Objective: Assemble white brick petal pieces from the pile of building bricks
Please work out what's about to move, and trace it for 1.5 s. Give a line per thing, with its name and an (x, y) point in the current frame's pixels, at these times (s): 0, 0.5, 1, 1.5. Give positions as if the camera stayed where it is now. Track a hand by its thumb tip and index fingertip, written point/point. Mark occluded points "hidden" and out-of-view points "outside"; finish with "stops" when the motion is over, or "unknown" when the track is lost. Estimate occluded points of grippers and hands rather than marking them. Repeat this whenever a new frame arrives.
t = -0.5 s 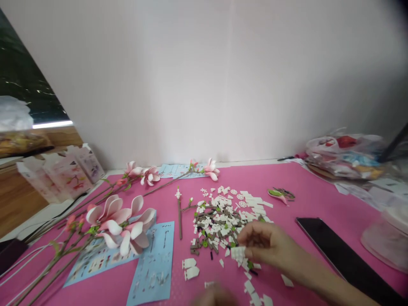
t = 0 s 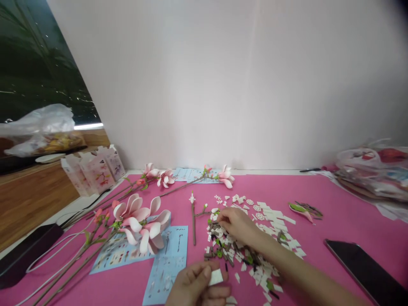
white rectangular brick plate: (215, 277) (208, 272) (234, 264) (241, 269)
left hand: (212, 264)/(217, 267) (212, 272)/(212, 262) (238, 268)/(236, 255) (247, 270)/(245, 256)
right hand: (221, 221)/(220, 226) (215, 218)/(215, 213) (246, 259)/(248, 261) (248, 269)/(250, 274)

